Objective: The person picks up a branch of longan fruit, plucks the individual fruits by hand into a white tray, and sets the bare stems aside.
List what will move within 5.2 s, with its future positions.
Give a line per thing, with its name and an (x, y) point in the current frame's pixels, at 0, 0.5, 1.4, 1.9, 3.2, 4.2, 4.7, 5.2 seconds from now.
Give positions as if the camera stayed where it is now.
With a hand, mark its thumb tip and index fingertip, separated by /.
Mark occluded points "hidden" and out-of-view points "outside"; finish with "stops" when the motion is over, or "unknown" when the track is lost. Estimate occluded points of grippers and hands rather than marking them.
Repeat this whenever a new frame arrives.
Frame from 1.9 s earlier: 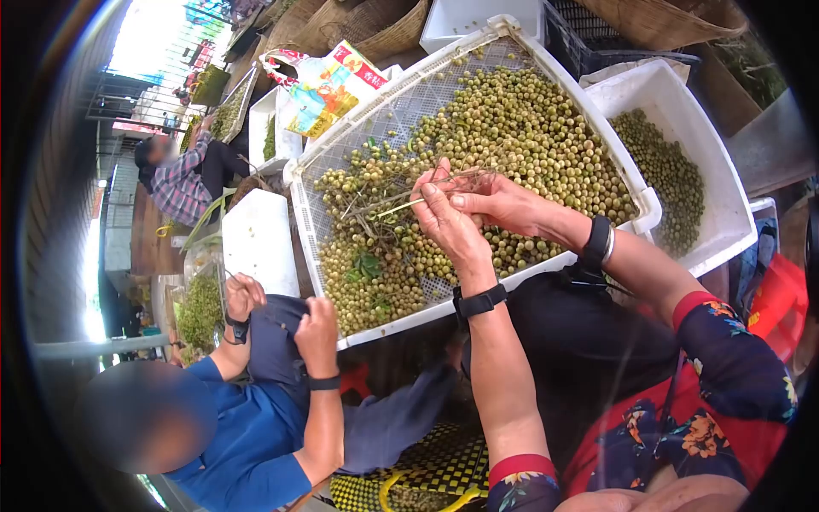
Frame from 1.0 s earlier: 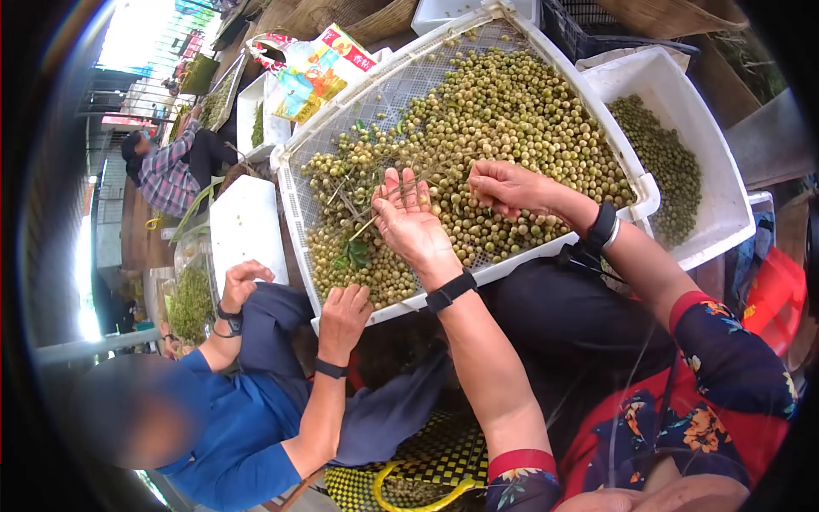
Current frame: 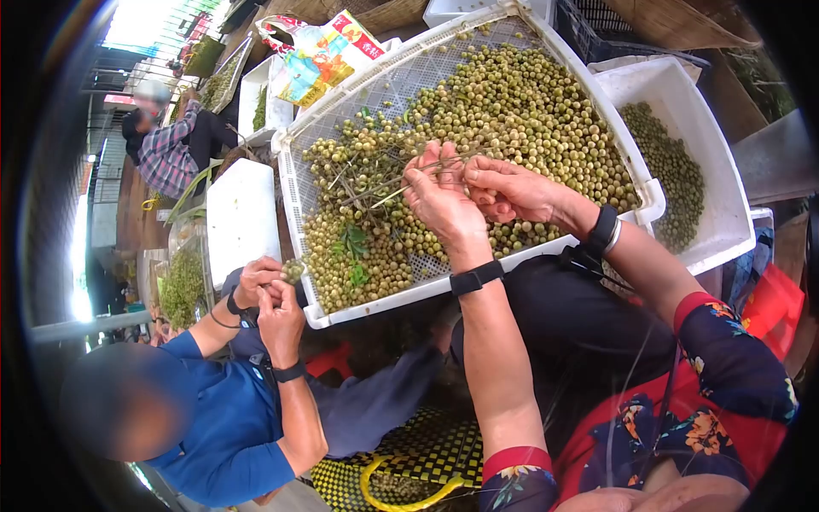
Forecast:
bunch of bare longan stems: (417, 180) (405, 186) (454, 384) hidden hidden hidden hidden hidden
left hand: (405, 169)/(419, 155) (381, 182)/(396, 166) (462, 394)/(449, 392) (392, 310)/(395, 295) (412, 221)/(418, 215) (395, 253)/(400, 247) (412, 232)/(418, 229) (468, 203)/(463, 204)
right hand: (468, 176)/(474, 187) (467, 171)/(464, 189) (494, 210)/(489, 205) (459, 165)/(462, 166) (451, 157)/(454, 159) (466, 233)/(452, 233) (459, 208)/(459, 207) (468, 192)/(472, 199)

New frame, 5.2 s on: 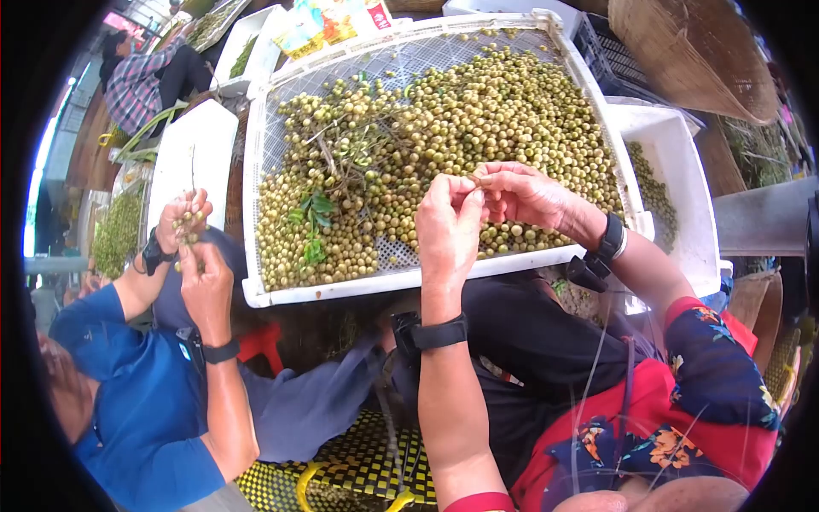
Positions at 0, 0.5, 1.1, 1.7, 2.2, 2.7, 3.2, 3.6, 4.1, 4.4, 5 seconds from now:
left hand: (481, 189)/(473, 189) (485, 199)/(485, 192) (496, 385)/(484, 389) outside outside unknown
right hand: (483, 177)/(485, 185) (604, 317)/(593, 311) (581, 304)/(576, 302) (592, 313)/(589, 305) (568, 285)/(566, 276) (678, 315)/(674, 306) (639, 268)/(637, 251) (551, 153)/(550, 157) (491, 97)/(493, 95) (497, 79)/(501, 81) (466, 73)/(460, 74)

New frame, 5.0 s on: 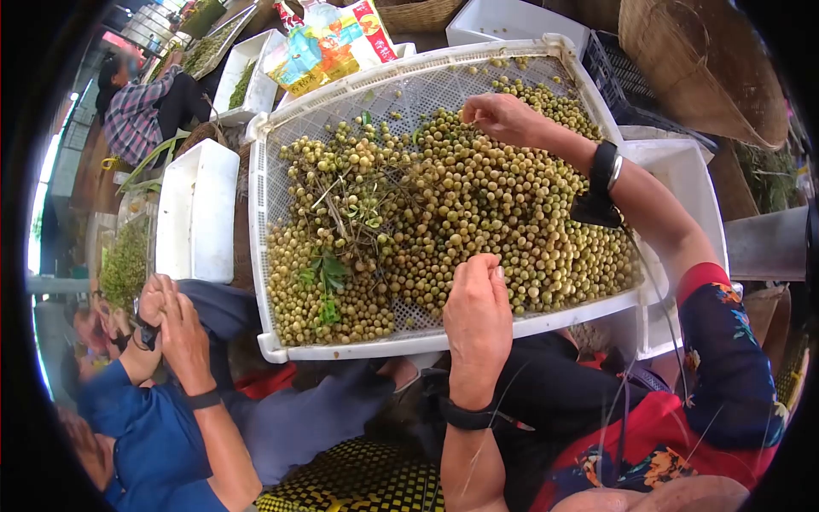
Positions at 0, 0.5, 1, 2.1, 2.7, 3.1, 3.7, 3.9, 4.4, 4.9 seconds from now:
small longan sprig: hidden hidden hidden (489, 267) (513, 242) (513, 245) (501, 252) (504, 251) (507, 263) (519, 281)
left hand: (496, 268)/(492, 262) (496, 270)/(491, 264) (473, 249)/(456, 228) (466, 239)/(468, 234) (498, 235)/(490, 231) (512, 240)/(498, 233) (497, 250)/(488, 242) (498, 251)/(490, 242) (495, 261)/(487, 251) (521, 276)/(509, 269)
right hand: (480, 122)/(473, 123) (452, 125)/(453, 123) (472, 162)/(467, 160) (597, 353)/(599, 347) (532, 268)/(537, 242) (536, 252)/(527, 245) (557, 235)/(533, 241) (543, 250)/(525, 251) (557, 235)/(544, 239) (548, 262)/(535, 279)

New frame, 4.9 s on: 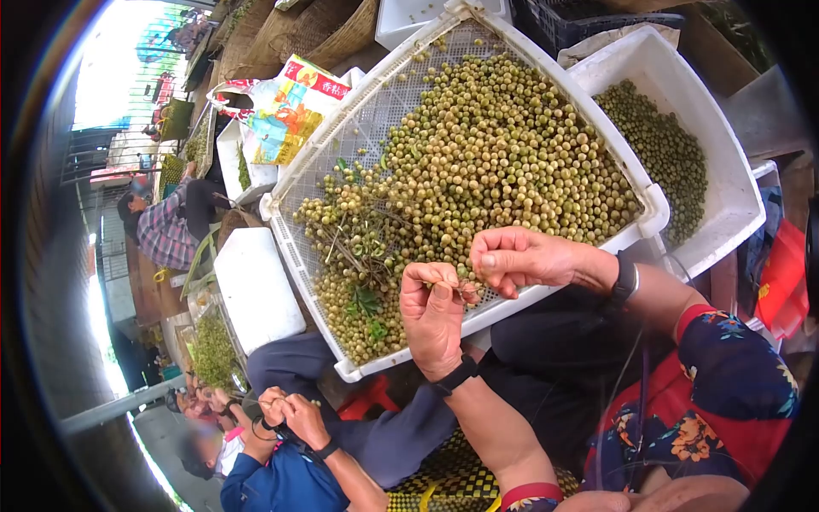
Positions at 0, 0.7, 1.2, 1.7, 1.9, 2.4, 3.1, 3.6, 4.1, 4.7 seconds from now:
left hand: (447, 283)/(440, 279) (452, 278)/(451, 270) (481, 361)/(477, 355) (476, 325)/(467, 311) (461, 305)/(456, 296) (456, 276)/(453, 268) (448, 271)/(452, 268) (447, 270)/(450, 266) (431, 273)/(434, 267) (427, 271)/(431, 266)
right hand: (480, 257)/(481, 271) (593, 196)/(589, 193) (601, 175)/(590, 166) (514, 237)/(503, 234) (479, 197)/(471, 195) (527, 245)/(528, 242) (533, 241)/(533, 237) (518, 243)/(518, 242) (619, 313)/(606, 317) (479, 242)/(478, 238)

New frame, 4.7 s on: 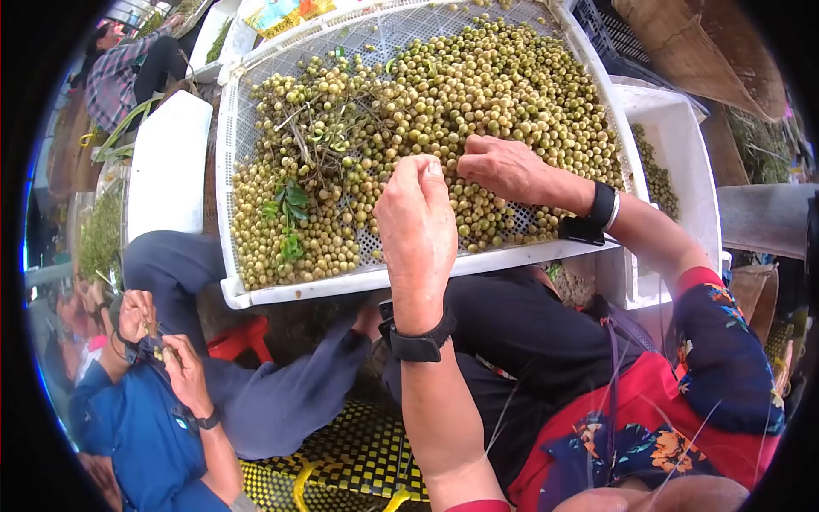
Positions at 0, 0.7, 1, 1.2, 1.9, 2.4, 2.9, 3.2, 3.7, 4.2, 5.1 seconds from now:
left hand: (431, 164)/(429, 167) (453, 166)/(450, 169) (457, 167)/(456, 168) (462, 166)/(459, 168) (475, 165)/(469, 169) (478, 168)/(471, 169) (482, 167)/(474, 168) (486, 165)/(477, 165) (483, 169)/(479, 172) (502, 166)/(495, 161) (511, 170)/(504, 166)
right hand: (474, 176)/(475, 172) (521, 149)/(530, 145) (504, 124)/(515, 119) (534, 94)/(543, 101) (535, 119)/(537, 115) (547, 136)/(544, 121) (549, 218)/(534, 210) (557, 106)/(555, 103) (554, 102)/(558, 104) (557, 101)/(553, 95) (614, 279)/(600, 277)

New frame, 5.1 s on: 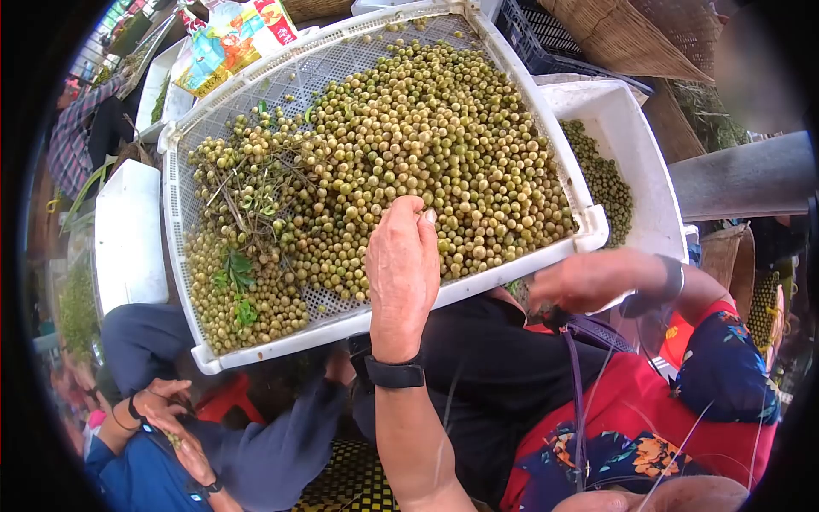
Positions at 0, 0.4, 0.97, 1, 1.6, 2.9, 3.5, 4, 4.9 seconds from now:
left hand: (424, 214)/(419, 209) (424, 218)/(416, 212) (425, 219)/(415, 214) (425, 218)/(415, 214) (428, 223)/(419, 220) (455, 199)/(455, 200) (444, 207)/(440, 210) (487, 205)/(484, 212) (418, 214)/(408, 206)
right hand: (560, 298)/(543, 299) (512, 226)/(507, 220) (506, 206)/(516, 201) (505, 213)/(515, 207) (510, 235)/(515, 231) (533, 231)/(527, 234) (532, 216)/(526, 211) (510, 207)/(510, 204) (490, 264)/(486, 254)

